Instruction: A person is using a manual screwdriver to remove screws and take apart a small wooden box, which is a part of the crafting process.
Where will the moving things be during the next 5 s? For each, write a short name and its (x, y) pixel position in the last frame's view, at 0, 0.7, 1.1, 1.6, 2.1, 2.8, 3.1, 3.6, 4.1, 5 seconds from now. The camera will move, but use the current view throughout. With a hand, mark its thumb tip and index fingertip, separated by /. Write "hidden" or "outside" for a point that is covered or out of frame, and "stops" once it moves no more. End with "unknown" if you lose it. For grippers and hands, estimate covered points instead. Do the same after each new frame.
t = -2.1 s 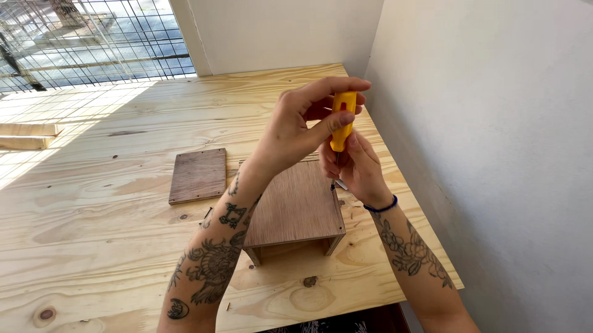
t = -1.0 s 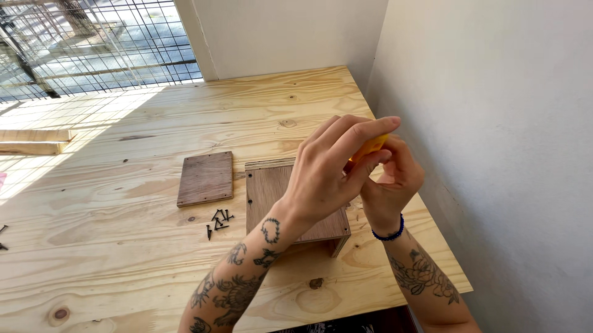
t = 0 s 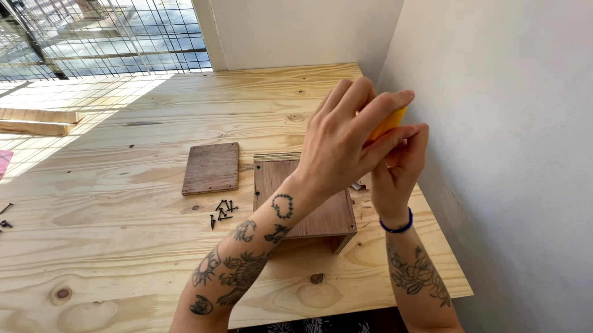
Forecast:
yellow-handled screwdriver: (385, 128) (381, 129) (377, 146) (373, 144) (365, 141) (358, 144) (364, 139) (363, 136) (440, 105) (369, 112)
left hand: (403, 116)/(402, 92) (399, 128)/(401, 100) (379, 160)/(363, 96) (382, 160)/(377, 140) (371, 155)/(379, 146) (389, 161)/(360, 140) (375, 160)/(379, 147) (351, 187)/(360, 183) (283, 180)/(273, 161) (255, 164)/(256, 167)
right hand: (380, 138)/(398, 142) (381, 123)/(384, 100) (375, 119)/(391, 117) (369, 127)/(404, 120) (362, 138)/(351, 135) (334, 128)/(388, 103) (376, 138)/(364, 130) (377, 132)/(364, 131) (441, 110)/(483, 48) (369, 101)/(375, 71)

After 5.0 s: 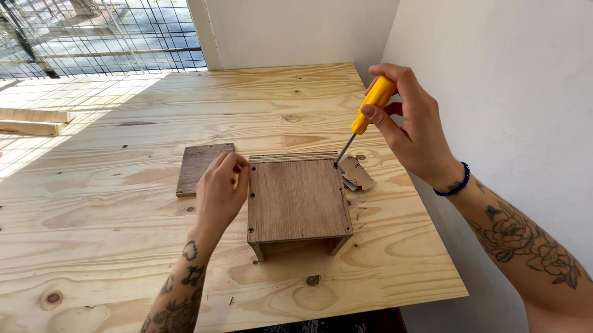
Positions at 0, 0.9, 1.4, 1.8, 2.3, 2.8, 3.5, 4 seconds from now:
yellow-handled screwdriver: (364, 117) (360, 127) (348, 117) stops
left hand: (249, 168)/(251, 170) (311, 156)/(318, 154) (312, 158)/(318, 155) (346, 110)/(352, 82) (363, 132)/(350, 117) (349, 123)/(364, 110) (359, 130)/(347, 111) (358, 130)/(350, 108)
right hand: (364, 105)/(370, 76) (363, 112)/(368, 99) (338, 88)/(347, 117) (344, 60)/(342, 80) (327, 75)/(362, 86) (333, 98)/(335, 86) (335, 88)/(366, 92) (336, 85)/(378, 91)

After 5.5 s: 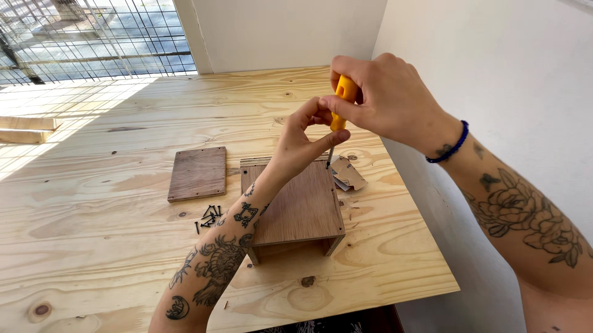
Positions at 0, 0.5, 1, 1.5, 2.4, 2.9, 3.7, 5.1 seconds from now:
yellow-handled screwdriver: (339, 117) (339, 115) (336, 112) (338, 109) (346, 100) (349, 106) (344, 114) (354, 232)
left hand: (348, 132)/(339, 113) (350, 131)/(335, 114) (347, 125)/(336, 107) (347, 125)/(339, 112) (334, 167)/(342, 160) (336, 169)/(328, 150) (332, 170)/(335, 157) (232, 219)/(223, 178)
right hand: (323, 96)/(349, 92) (330, 92)/(348, 88) (316, 92)/(345, 87) (323, 101)/(341, 88) (340, 107)/(343, 89) (330, 100)/(343, 63) (321, 88)/(346, 71) (328, 243)/(331, 196)

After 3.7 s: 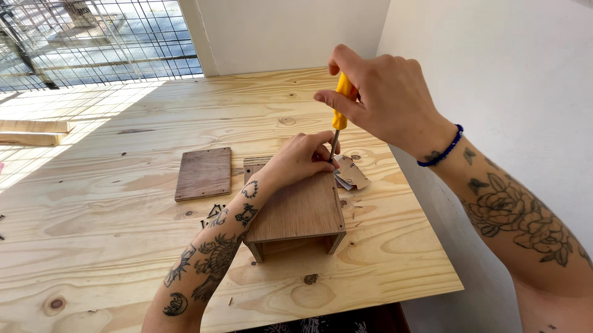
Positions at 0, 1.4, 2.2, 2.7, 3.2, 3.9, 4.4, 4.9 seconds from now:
yellow-handled screwdriver: (341, 113) (354, 229) (408, 191) (334, 204) (333, 207) (331, 187) (318, 204) (318, 213)
small wooden box: (295, 203) (291, 202) (308, 199) (303, 199) (301, 199) (294, 199) stops
left hand: (332, 168)/(335, 156) (235, 216)/(227, 177) (307, 243)/(278, 204) (321, 259)/(308, 232) (321, 257)/(309, 232) (299, 255)/(303, 218) (329, 225)/(322, 215) (323, 225)/(335, 209)
right hand: (318, 87)/(343, 71) (328, 240)/(331, 193) (361, 200)/(366, 170) (362, 151)/(347, 186) (328, 158)/(333, 188) (315, 182)/(345, 200) (292, 179)/(328, 196) (324, 214)/(320, 214)

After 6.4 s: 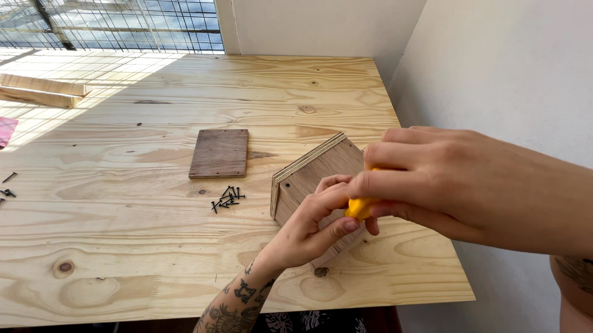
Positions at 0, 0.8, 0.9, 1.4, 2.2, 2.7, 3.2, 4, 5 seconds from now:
yellow-handled screwdriver: (359, 207) (359, 202) (360, 197) (366, 208) (378, 218) (376, 216) (363, 200) (394, 186) (380, 208)
left hand: (360, 224)/(377, 220) (365, 230)/(353, 214) (373, 225)/(350, 207) (362, 229)/(376, 221) (360, 232)/(372, 238) (381, 231)/(377, 217) (368, 223)/(380, 230) (360, 215)/(378, 240) (360, 217)/(365, 221)
right hand: (376, 223)/(364, 226) (368, 220)/(353, 209) (351, 215)/(384, 190) (373, 219)/(379, 217) (381, 235)/(393, 237) (369, 225)/(413, 217) (360, 227)/(373, 221) (414, 188)/(419, 222) (379, 171)/(376, 212)

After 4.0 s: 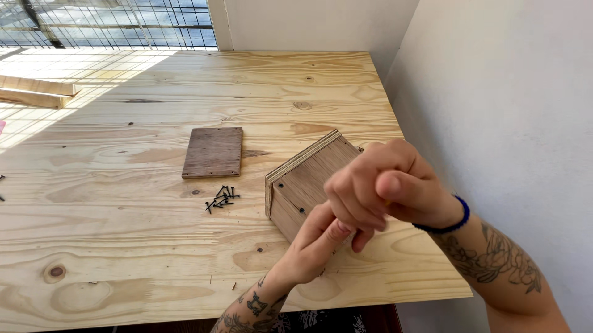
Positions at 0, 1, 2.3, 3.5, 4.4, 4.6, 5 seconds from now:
yellow-handled screwdriver: (385, 190) (371, 213) hidden (354, 213) (359, 231) (372, 237) (360, 209)
left hand: (350, 220)/(370, 243) (351, 221)/(358, 224) (347, 237)/(335, 251) (337, 237)/(344, 237) (338, 240)/(332, 238) (336, 242)/(329, 241) (337, 245)/(335, 239)
right hand: (402, 197)/(411, 228) (366, 177)/(365, 218) (448, 242)/(412, 246) (382, 187)/(354, 224) (408, 189)/(371, 211) (406, 213)/(398, 243) (380, 182)/(342, 211)

